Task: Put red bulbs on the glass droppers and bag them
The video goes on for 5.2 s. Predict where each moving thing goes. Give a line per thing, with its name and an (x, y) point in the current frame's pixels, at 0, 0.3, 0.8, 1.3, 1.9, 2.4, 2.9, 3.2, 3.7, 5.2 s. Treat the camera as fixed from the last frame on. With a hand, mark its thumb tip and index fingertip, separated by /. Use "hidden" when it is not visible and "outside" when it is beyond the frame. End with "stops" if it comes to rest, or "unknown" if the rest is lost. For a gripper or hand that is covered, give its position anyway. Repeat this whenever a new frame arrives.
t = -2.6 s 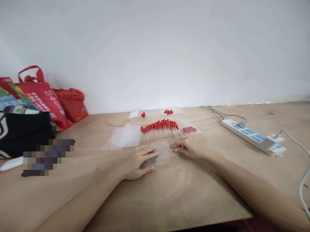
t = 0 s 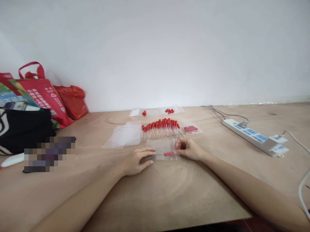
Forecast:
glass dropper with red bulb: hidden hidden (180, 128) (188, 137) (188, 138) (170, 147) (165, 153) stops
glass dropper with red bulb: hidden hidden hidden hidden hidden hidden hidden (180, 130) hidden (169, 146)
left hand: (152, 163)/(157, 156) (152, 157)/(152, 158) (151, 162)/(153, 159) (153, 162)/(157, 155) (152, 162)/(157, 155) (153, 161)/(158, 149) (153, 161)/(158, 150) (152, 162)/(154, 157) (152, 162)/(154, 157) (153, 161)/(156, 151)
right hand: (174, 153)/(178, 150) (180, 129)/(181, 130) (172, 121)/(176, 121) (193, 127)/(195, 128) (194, 130)/(195, 129) (175, 144)/(179, 144) (174, 147)/(178, 153) (180, 130)/(181, 127) unknown

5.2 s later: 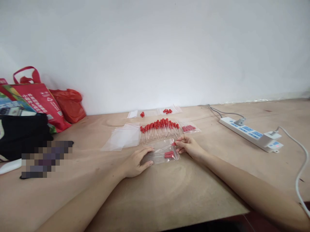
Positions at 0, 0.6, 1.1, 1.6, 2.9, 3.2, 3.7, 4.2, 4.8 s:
glass dropper with red bulb: (168, 146) (160, 152) stops
glass dropper with red bulb: hidden hidden (180, 128) (180, 137) (159, 149) stops
glass dropper with red bulb: hidden hidden hidden hidden (175, 130) (179, 127) (181, 136) (168, 143) (161, 147)
right hand: (175, 143)/(178, 141) (180, 133)/(179, 132) (178, 127)/(180, 122) (182, 135)/(186, 128) (173, 128)/(173, 126) (176, 125)/(179, 120) (182, 130)/(187, 126) (173, 137)/(174, 136) (167, 144)/(169, 142)

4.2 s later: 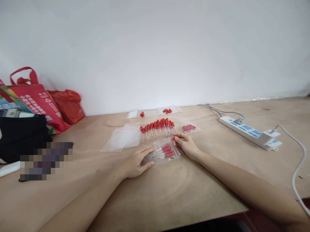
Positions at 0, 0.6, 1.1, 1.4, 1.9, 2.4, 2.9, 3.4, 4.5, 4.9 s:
clear zip bag: (162, 151) (160, 152) (159, 151) (160, 151) (175, 129) (183, 125) stops
clear zip bag: hidden hidden hidden hidden hidden (126, 138) (127, 136) (141, 136) (159, 156) (160, 157)
glass dropper with red bulb: (168, 142) (162, 146) (158, 147) (158, 147) hidden hidden hidden hidden hidden hidden
glass dropper with red bulb: hidden hidden hidden hidden hidden hidden (176, 128) hidden (178, 140) (182, 138)
left hand: (152, 162)/(156, 150) (152, 162)/(157, 150) (152, 162)/(156, 149) (153, 163)/(159, 152) (152, 159)/(157, 148) (136, 144)/(135, 137) (123, 142)/(124, 142) (138, 145)/(143, 138) (156, 169)/(158, 152) (155, 170)/(158, 152)
right hand: (173, 137)/(175, 136) (167, 144)/(169, 142) (166, 141)/(169, 137) (166, 137)/(171, 143) (187, 120)/(188, 123) (194, 124)/(199, 122) (176, 129)/(176, 128) unknown

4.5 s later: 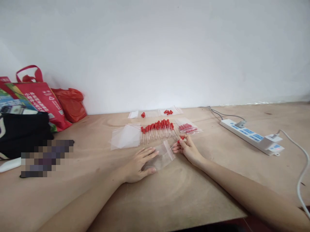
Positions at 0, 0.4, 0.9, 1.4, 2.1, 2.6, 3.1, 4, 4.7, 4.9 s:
glass dropper with red bulb: (178, 142) (183, 140) (180, 143) (168, 153) (165, 157) (162, 159) stops
glass dropper with red bulb: hidden hidden hidden hidden hidden hidden hidden (186, 137) (170, 148) (165, 154)
right hand: (179, 137)/(181, 137) (187, 132)/(189, 131) (182, 136)/(184, 135) (173, 153)/(175, 150) (175, 154)/(171, 153) (177, 135)/(176, 136) unknown

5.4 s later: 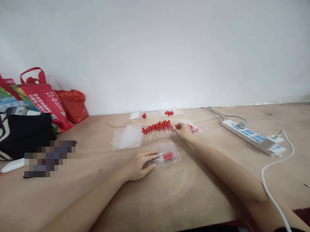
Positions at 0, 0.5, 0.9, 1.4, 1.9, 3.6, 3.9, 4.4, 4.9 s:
glass dropper with red bulb: (174, 131) (176, 131) (178, 130) (183, 138) (168, 147) (160, 153) (160, 153) (160, 153) hidden
glass dropper with red bulb: hidden hidden hidden hidden hidden (173, 128) (184, 136) (174, 144) (165, 151)

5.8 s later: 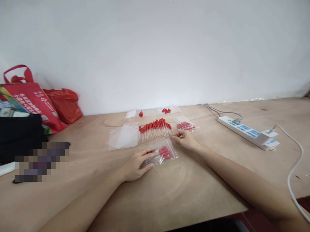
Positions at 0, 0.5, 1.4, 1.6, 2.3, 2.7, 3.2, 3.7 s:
clear zip bag: (161, 153) (162, 154) (162, 154) (161, 153) (160, 153) (162, 157) (179, 126) (177, 128)
glass dropper with red bulb: (171, 131) (173, 134) (175, 138) (167, 143) (159, 149) (160, 151) hidden hidden
left hand: (152, 164)/(159, 154) (152, 167)/(161, 158) (152, 165)/(161, 157) (152, 165)/(159, 154) (152, 165)/(159, 153) (153, 168)/(163, 161) (140, 146)/(141, 138) (123, 140)/(124, 139)

